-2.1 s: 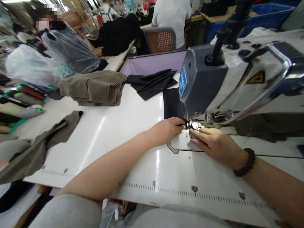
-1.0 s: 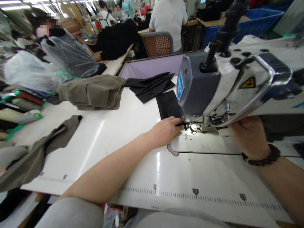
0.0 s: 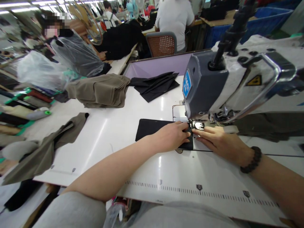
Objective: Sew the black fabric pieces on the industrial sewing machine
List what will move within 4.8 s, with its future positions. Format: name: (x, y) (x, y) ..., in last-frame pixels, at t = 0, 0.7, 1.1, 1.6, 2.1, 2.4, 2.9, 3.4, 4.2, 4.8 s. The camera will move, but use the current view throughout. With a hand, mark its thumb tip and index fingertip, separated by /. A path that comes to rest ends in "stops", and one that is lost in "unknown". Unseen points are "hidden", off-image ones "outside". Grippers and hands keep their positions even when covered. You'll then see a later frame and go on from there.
black fabric piece: (161, 130) (166, 135) (168, 135) (166, 126) (165, 117) (165, 116) (160, 107) (156, 95) stops
black fabric piece: hidden hidden hidden hidden hidden hidden hidden (260, 123) (243, 119) (245, 121)
left hand: (190, 141)/(186, 138) (194, 154)/(191, 147) (191, 153)/(191, 150) (187, 141)/(189, 138) (186, 129)/(188, 127) (186, 129)/(188, 127) (170, 118)/(171, 116) (170, 170)/(180, 166) (171, 168)/(182, 163) (172, 168)/(182, 164)
right hand: (199, 138)/(193, 131) (204, 149)/(198, 145) (202, 154)/(198, 150) (199, 146)/(195, 139) (198, 140)/(194, 135) (198, 140)/(194, 134) (199, 142)/(192, 134) (248, 129)/(246, 133) (241, 123)/(249, 125) (246, 122)/(250, 124)

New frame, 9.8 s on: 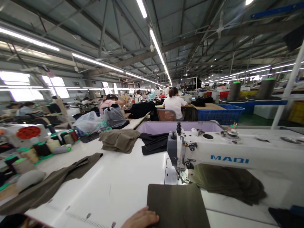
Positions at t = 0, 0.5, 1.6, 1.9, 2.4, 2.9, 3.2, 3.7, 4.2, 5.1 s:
black fabric piece: hidden (183, 219) (167, 199) (166, 200) (166, 200) (166, 201) (166, 201) (169, 206) (169, 205) (166, 203)

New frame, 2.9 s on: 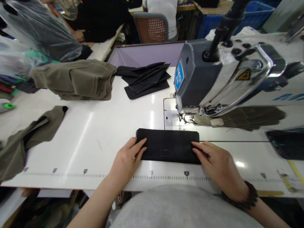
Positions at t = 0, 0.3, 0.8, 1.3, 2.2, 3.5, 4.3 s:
black fabric piece: (168, 146) (168, 146) (170, 148) (171, 148) (167, 145) (171, 117) (171, 114)
left hand: (144, 146)/(147, 139) (144, 145)/(146, 140) (142, 147)/(145, 141) (142, 147)/(145, 140) (168, 153)/(158, 130) (178, 132)/(177, 120) (180, 131)/(178, 118)

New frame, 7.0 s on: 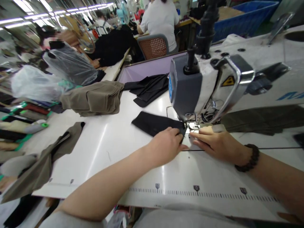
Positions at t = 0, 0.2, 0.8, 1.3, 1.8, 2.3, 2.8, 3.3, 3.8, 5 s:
black fabric piece: (157, 125) (161, 140) (160, 134) (158, 123) (157, 120) (160, 134) (173, 142) (174, 128) (175, 125) (173, 119)
left hand: (187, 146)/(181, 139) (186, 160)/(185, 153) (182, 148)/(186, 143) (181, 133)/(183, 130) (180, 132)/(182, 127) (152, 131)/(160, 117) (183, 157)/(177, 138) (186, 143)/(181, 125) (183, 140)/(181, 122) (183, 145)/(187, 141)
right hand: (195, 141)/(191, 137) (197, 151)/(194, 148) (194, 151)/(191, 144) (193, 141)/(188, 135) (192, 140)/(188, 134) (195, 140)/(191, 135) (195, 151)/(190, 144) (192, 148)/(190, 141) (190, 144)/(187, 136) (193, 148)/(189, 142)

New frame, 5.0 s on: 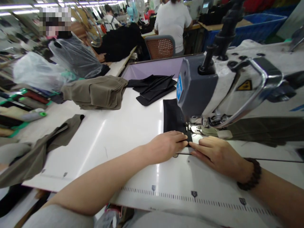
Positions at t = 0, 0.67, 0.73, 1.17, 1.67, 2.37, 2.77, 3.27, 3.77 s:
black fabric piece: (175, 121) (172, 109) (173, 109) (158, 130) (159, 135) (160, 138) (161, 140) (161, 138) (160, 126)
left hand: (184, 148)/(187, 144) (184, 134)/(184, 130) (183, 134)/(184, 130) (185, 144)/(182, 139) (188, 148)/(184, 143) (187, 153)/(186, 149) (188, 157)/(184, 157) (187, 158)/(190, 152) (183, 143)/(187, 138)
right hand: (194, 152)/(190, 146) (191, 144)/(188, 135) (191, 144)/(188, 135) (192, 144)/(189, 135) (193, 145)/(188, 138) (197, 157)/(192, 150) (196, 156)/(192, 151) (194, 157)/(192, 153) (193, 145)/(190, 138)

